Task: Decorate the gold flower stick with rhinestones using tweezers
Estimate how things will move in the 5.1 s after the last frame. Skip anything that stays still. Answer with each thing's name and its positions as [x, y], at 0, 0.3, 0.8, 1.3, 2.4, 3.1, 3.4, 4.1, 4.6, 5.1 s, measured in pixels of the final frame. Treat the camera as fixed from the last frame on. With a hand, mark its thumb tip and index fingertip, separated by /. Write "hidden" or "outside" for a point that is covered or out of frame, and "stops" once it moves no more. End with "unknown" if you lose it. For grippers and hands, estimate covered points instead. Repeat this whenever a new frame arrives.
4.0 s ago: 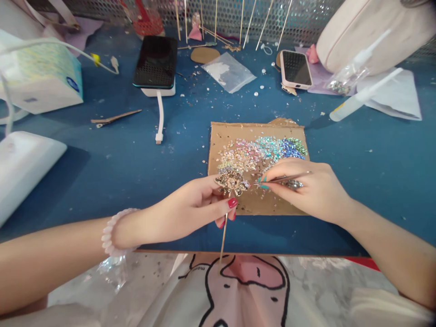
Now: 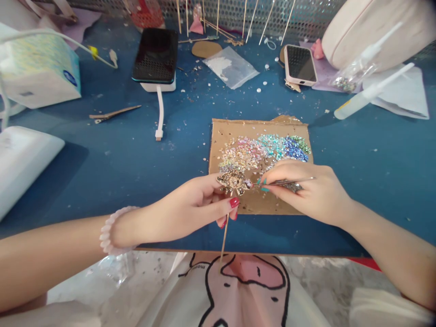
metal tweezers: [285, 182] [285, 183] [286, 181] [287, 182] [309, 208] [310, 210] [310, 212] [311, 216] [306, 221] [305, 227]
right hand: [267, 184]/[267, 188] [267, 184]/[266, 188] [268, 185]/[267, 187] [268, 184]/[267, 187] [275, 200]/[272, 207] [276, 200]/[273, 209] [277, 199]/[272, 211] [278, 202]/[273, 209] [275, 205]/[271, 209] [277, 208]/[270, 212]

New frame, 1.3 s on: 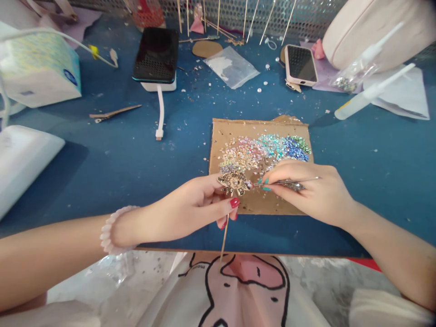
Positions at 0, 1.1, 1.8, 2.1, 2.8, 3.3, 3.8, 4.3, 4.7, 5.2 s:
metal tweezers: [287, 182] [310, 208] [310, 210] [310, 212] [311, 217] [306, 221] [305, 227] [317, 198] [312, 202] [312, 204]
right hand: [269, 184]/[267, 187] [275, 200]/[272, 207] [277, 200]/[273, 209] [278, 199]/[272, 211] [278, 202]/[273, 209] [276, 205]/[271, 209] [278, 208]/[270, 212] [278, 193]/[282, 199] [273, 196]/[275, 200] [273, 200]/[275, 205]

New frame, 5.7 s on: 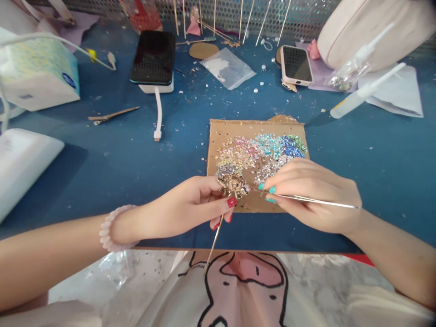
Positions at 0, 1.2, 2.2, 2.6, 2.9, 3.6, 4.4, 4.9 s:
metal tweezers: [304, 199] [298, 203] [303, 196] [301, 193] [295, 191] [301, 190] [307, 188] [307, 190]
right hand: [270, 193]/[272, 200] [266, 194]/[268, 199] [269, 188]/[270, 195] [266, 188]/[268, 195] [266, 188]/[267, 195] [280, 196]/[282, 196] [291, 194]/[288, 195] [290, 195]/[287, 196]

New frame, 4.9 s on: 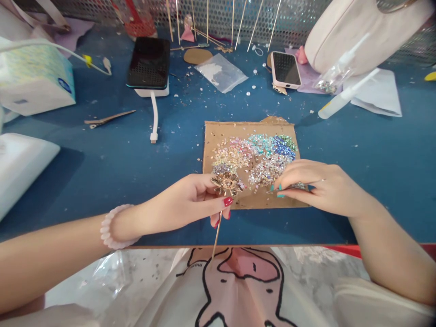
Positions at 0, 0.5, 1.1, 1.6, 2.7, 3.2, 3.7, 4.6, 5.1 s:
metal tweezers: [297, 185] [298, 186] [297, 188] [295, 190] [293, 169] [288, 168] [290, 169] [293, 172] [295, 174]
right hand: [281, 191]/[279, 192] [280, 192]/[280, 193] [281, 194]/[281, 195] [278, 196]/[278, 196] [275, 175]/[275, 175] [271, 173]/[271, 173] [272, 173]/[272, 174] [273, 175]/[275, 177] [273, 179]/[275, 181]

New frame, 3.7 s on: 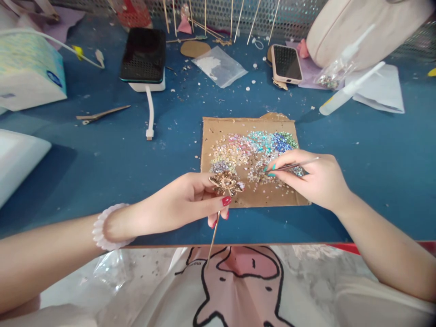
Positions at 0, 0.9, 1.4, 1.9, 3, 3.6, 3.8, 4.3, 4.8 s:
metal tweezers: [290, 166] [293, 169] [295, 172] [288, 190] [288, 190] [297, 188] [296, 188] [295, 187] [289, 178]
right hand: [272, 170]/[272, 172] [273, 173]/[275, 174] [273, 177]/[274, 179] [269, 197]/[270, 197] [268, 196]/[271, 197] [277, 194]/[278, 193] [278, 193]/[278, 194] [276, 192]/[277, 193] [271, 184]/[271, 183]

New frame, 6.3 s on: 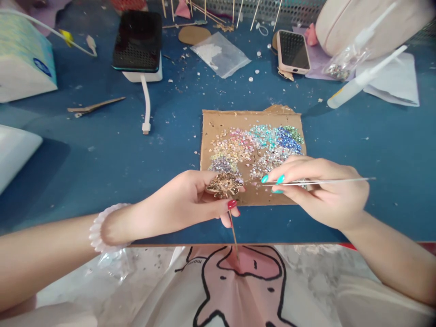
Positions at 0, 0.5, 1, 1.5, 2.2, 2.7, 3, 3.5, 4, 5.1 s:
metal tweezers: [311, 183] [307, 202] [306, 205] [307, 211] [305, 213] [302, 212] stops
left hand: [235, 206]/[239, 207] [239, 207]/[243, 208] [240, 207]/[244, 209] [241, 210]/[241, 213] [239, 208]/[241, 212] [240, 207]/[240, 212] [239, 208]/[240, 212] [239, 206]/[240, 214] [238, 206]/[240, 213] [237, 207]/[238, 217]
right hand: [272, 187]/[279, 187] [264, 195]/[265, 201] [265, 197]/[263, 204] [267, 199]/[264, 209] stops

